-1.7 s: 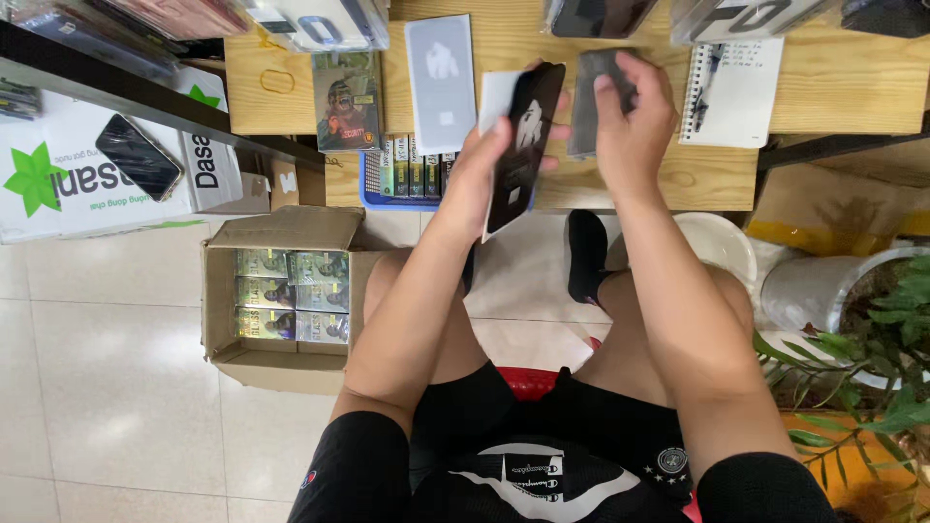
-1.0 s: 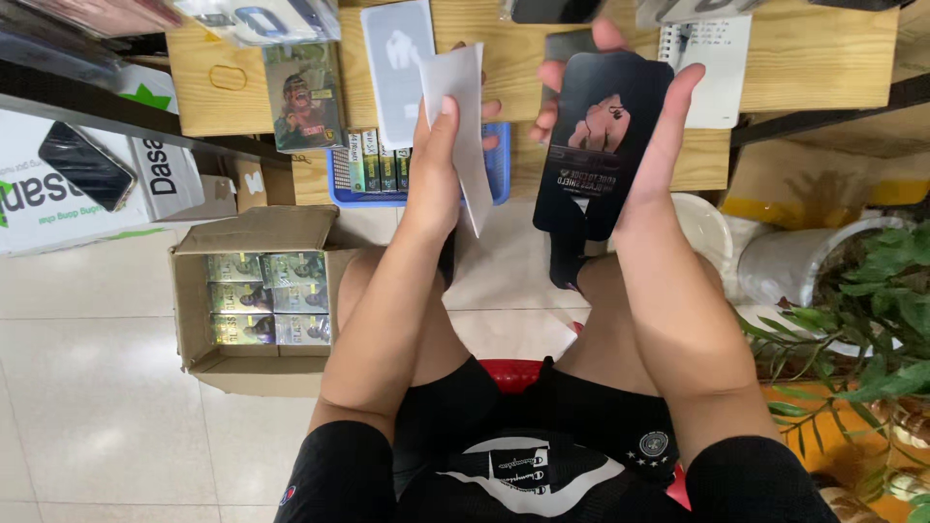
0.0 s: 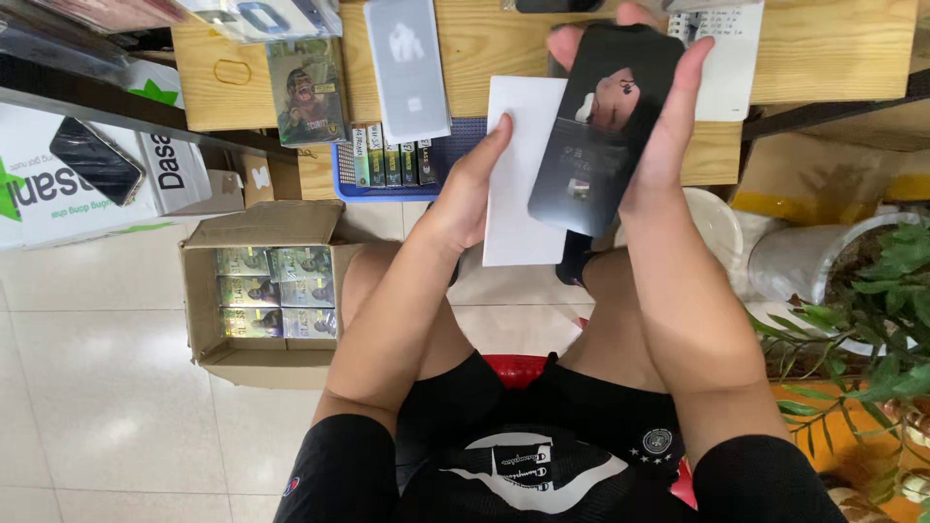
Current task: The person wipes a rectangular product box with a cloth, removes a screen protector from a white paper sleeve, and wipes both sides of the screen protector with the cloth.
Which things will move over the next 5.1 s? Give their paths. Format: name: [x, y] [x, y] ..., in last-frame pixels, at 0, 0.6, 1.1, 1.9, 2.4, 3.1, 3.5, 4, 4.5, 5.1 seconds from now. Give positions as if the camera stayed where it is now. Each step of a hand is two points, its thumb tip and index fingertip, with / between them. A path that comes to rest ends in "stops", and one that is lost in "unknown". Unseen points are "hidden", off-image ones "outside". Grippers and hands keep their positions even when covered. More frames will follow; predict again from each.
black screen protector with gorilla logo: [604, 128] [489, 140] [476, 149] [501, 205] [485, 145] [477, 144] [492, 151] [431, 116] [480, 138] [498, 180]
white paper sleeve: [519, 171] [438, 143] [425, 169] [465, 214] [427, 100] [430, 138] [442, 109] [387, 124] [429, 116] [470, 164]
gray cleaning cloth: [559, 58] [578, 79] [583, 114] [523, 129] [493, 187] [551, 140] [558, 115] [516, 179] [560, 131] [522, 131]
left hand: [505, 122]/[551, 126] [434, 108]/[528, 90] [403, 102]/[526, 104] [481, 133]/[514, 95] [430, 112]/[480, 50] [420, 103]/[473, 31] [448, 114]/[501, 49] [363, 82]/[453, 40] [426, 93]/[473, 28] [481, 126]/[526, 80]
right hand: [706, 46]/[619, 15] [601, 64]/[613, 50] [584, 110]/[592, 91] [516, 162]/[483, 142] [475, 209]/[449, 203] [557, 117]/[572, 104] [539, 83]/[581, 91] [498, 167]/[536, 167] [553, 101]/[578, 97] [503, 121]/[544, 113]

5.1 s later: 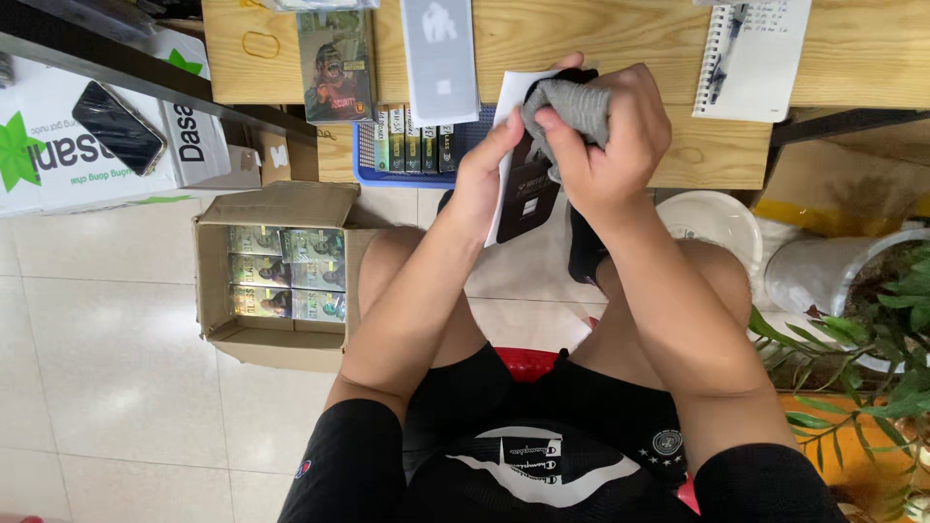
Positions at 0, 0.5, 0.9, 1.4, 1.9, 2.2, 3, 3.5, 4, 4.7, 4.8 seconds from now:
black screen protector with gorilla logo: [532, 167] [501, 120] [477, 112] [468, 113] [494, 130] [521, 135] [650, 126] [645, 125] [644, 130] [644, 147] [647, 138]
white paper sleeve: [504, 148] [454, 127] [431, 116] [423, 123] [441, 135] [470, 129] [515, 119] [531, 123] [549, 150] [552, 171] [553, 172]
gray cleaning cloth: [570, 113] [493, 199] [477, 237] [614, 106] [616, 64] [628, 41] stops
left hand: [521, 110]/[569, 64] [448, 77]/[508, 28] [418, 60]/[477, 12] [401, 65]/[465, 8] [428, 81]/[506, 26] [470, 90]/[539, 33] [528, 94]/[495, 19] [524, 86]/[521, 122] [538, 99]/[549, 119] [553, 134]/[584, 123] [556, 133]/[597, 123]
right hand: [544, 105]/[586, 99] [467, 202]/[499, 182] [495, 214]/[490, 223] [652, 56]/[649, 61] [637, 56]/[675, 0] [605, 63]/[610, 42] [739, 59]/[659, 19] [740, 55]/[656, 17] [746, 58]/outside [751, 87]/[682, 38] [755, 78]/[688, 29]

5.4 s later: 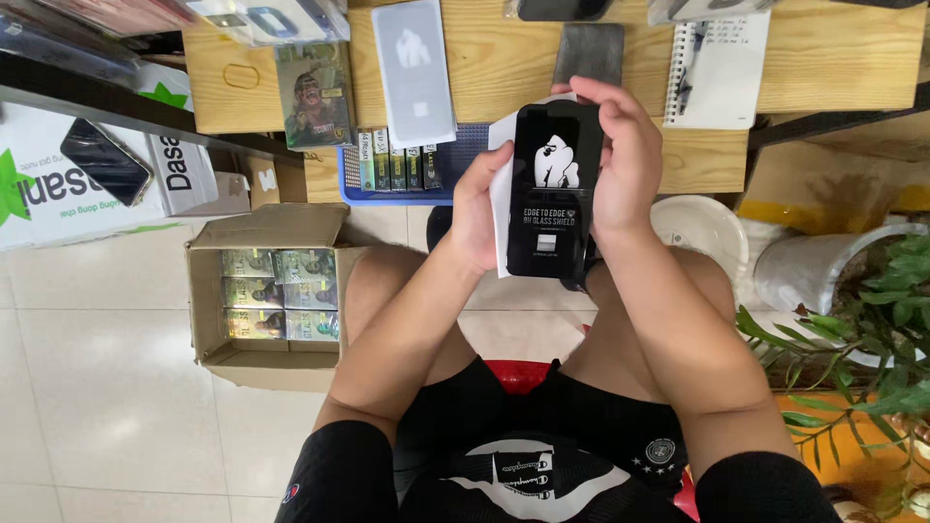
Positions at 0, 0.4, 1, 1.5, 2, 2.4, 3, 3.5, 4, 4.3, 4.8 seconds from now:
black screen protector with gorilla logo: [552, 190] [532, 189] [524, 185] [524, 195] [482, 156] [454, 131] [448, 128] [457, 137] [476, 127] [483, 165] [424, 122]
white paper sleeve: [501, 192] [485, 184] [468, 196] [473, 200] [446, 172] [414, 153] [398, 140] [406, 151] [427, 136] [451, 151] [386, 148]
gray cleaning cloth: [589, 64] [589, 64] [589, 64] [589, 64] [589, 64] [589, 64] [589, 64] [588, 113] [575, 119] [488, 124] [441, 259]
left hand: [509, 147]/[557, 156] [493, 151]/[550, 157] [476, 134]/[560, 122] [484, 135]/[561, 137] [446, 108]/[493, 116] [404, 89]/[472, 58] [386, 93]/[459, 49] [394, 104]/[475, 54] [423, 88]/[494, 58] [455, 100]/[505, 93] [355, 78]/[432, 51]
right hand: [606, 110]/[572, 85] [551, 225]/[516, 143] [611, 131]/[604, 109] [589, 187]/[574, 104] [543, 272]/[506, 185] [543, 275]/[502, 207] [582, 99]/[586, 81] [603, 116]/[612, 110] [586, 111]/[618, 93] [505, 143]/[488, 122] [470, 255]/[449, 256]

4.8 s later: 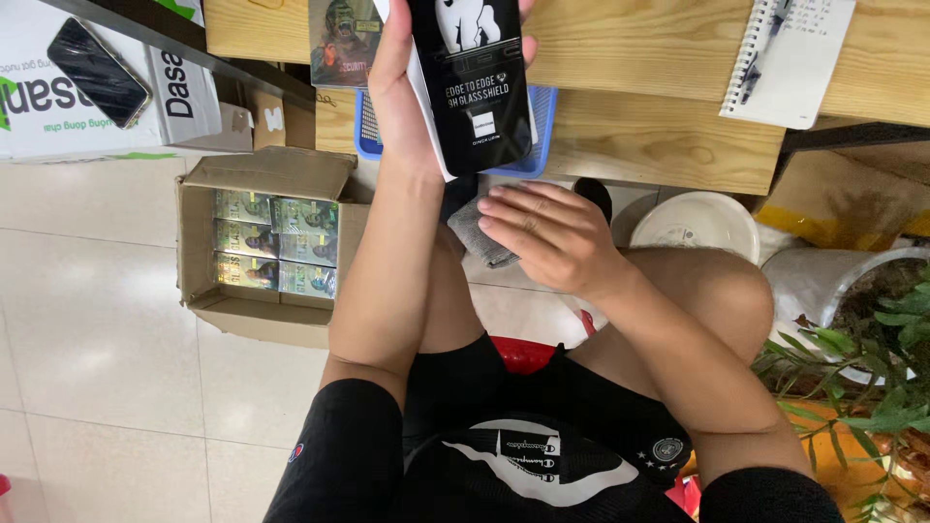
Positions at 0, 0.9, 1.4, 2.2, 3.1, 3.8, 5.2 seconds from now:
black screen protector with gorilla logo: [471, 70] [522, 103] [549, 111] [570, 133] [560, 125] [583, 143] [731, 123]
white paper sleeve: [424, 94] [453, 114] [482, 120] [505, 123] [500, 106] [535, 120] [583, 203]
gray cleaning cloth: [487, 227] [655, 160] [702, 115] [732, 79] [661, 47] [685, 33] [685, 33]
left hand: [401, 6]/outside [455, 49]/[558, 21] [489, 51]/[594, 35] [520, 75]/[616, 68] [509, 63]/[605, 53] [552, 71]/[636, 89] [612, 191]/[564, 185]
right hand: [505, 225]/[481, 223] [677, 125]/[654, 132] [711, 97]/[787, 57] [727, 27]/[804, 2] [688, 17]/outside [725, 44]/[703, 24] [881, 51]/[797, 15]

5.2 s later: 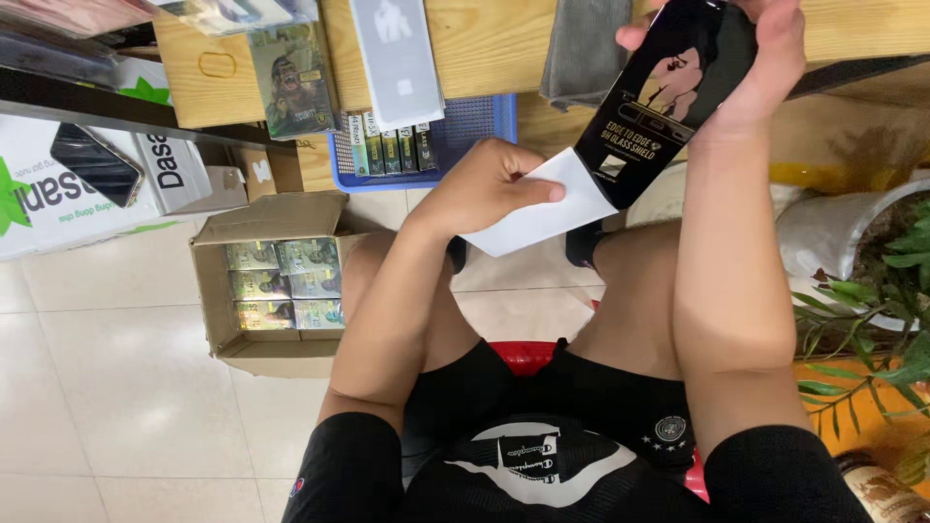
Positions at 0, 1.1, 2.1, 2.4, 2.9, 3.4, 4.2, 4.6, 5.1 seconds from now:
white paper sleeve: [536, 208] [332, 136] [381, 185] [387, 129] [405, 117] [374, 145] [414, 96] [374, 102] [349, 153]
left hand: [563, 191]/[514, 194] [438, 69]/[445, 60] [404, 37]/[379, 47] [474, 82]/[390, 5] [497, 86]/[460, 88] [490, 84]/[453, 93] [441, 73]/[396, 48] [457, 73]/[426, 46] [493, 86]/[438, 87]
right hand: [783, 11]/outside [499, 152]/[501, 140] [480, 169]/[492, 145] [541, 83]/[555, 73] [536, 79]/[590, 49] [540, 75]/[590, 65] [587, 51]/[627, 1] [592, 53]/[568, 41] [530, 76]/[588, 72]

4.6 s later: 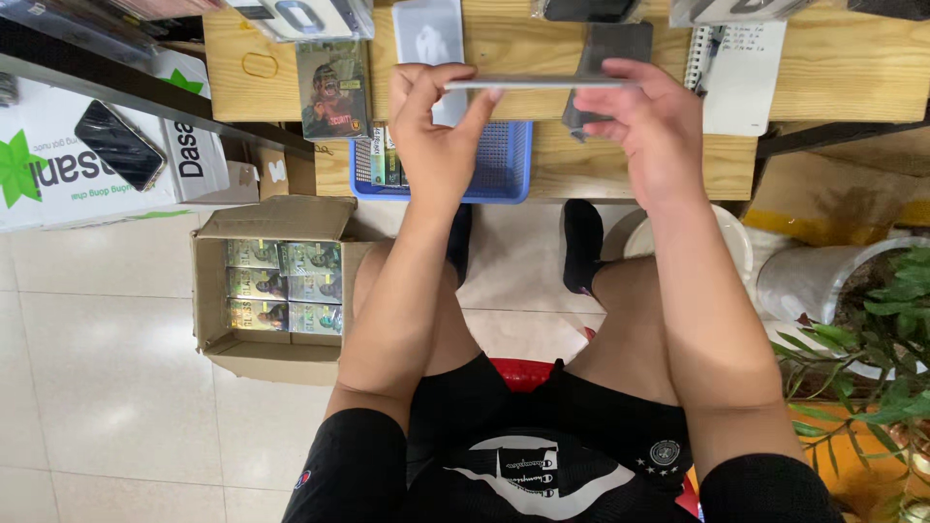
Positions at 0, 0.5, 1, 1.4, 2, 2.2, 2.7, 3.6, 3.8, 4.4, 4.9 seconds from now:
white paper sleeve: [538, 83] [554, 108] [553, 90] [536, 84] [499, 81] [508, 80] [527, 70] stops
white paper sleeve: [430, 55] [430, 55] [430, 55] [430, 55] [430, 55] [430, 55] [427, 72] [515, 159] [517, 148] [588, 216] [618, 247]
black screen protector with gorilla logo: hidden hidden hidden hidden hidden hidden hidden hidden [526, 24] [626, 127] [752, 99]
left hand: [499, 93]/[474, 66] [531, 108]/[481, 104] [491, 87]/[472, 85] [442, 65]/[412, 37] [474, 111]/[419, 71] [466, 111]/[416, 66] [431, 105]/[400, 49] [445, 104]/[542, 51] [456, 99]/[559, 80] [534, 162]/[577, 161] [589, 242]/[650, 209]
right hand: [621, 89]/[599, 77] [563, 103]/[618, 104] [598, 91]/[617, 107] [578, 99]/[592, 120] [521, 123]/[509, 110] [524, 119]/[510, 105] [501, 144]/[506, 120] [521, 201]/[512, 210] [513, 178]/[508, 172] [696, 154]/[613, 77] [888, 62]/outside

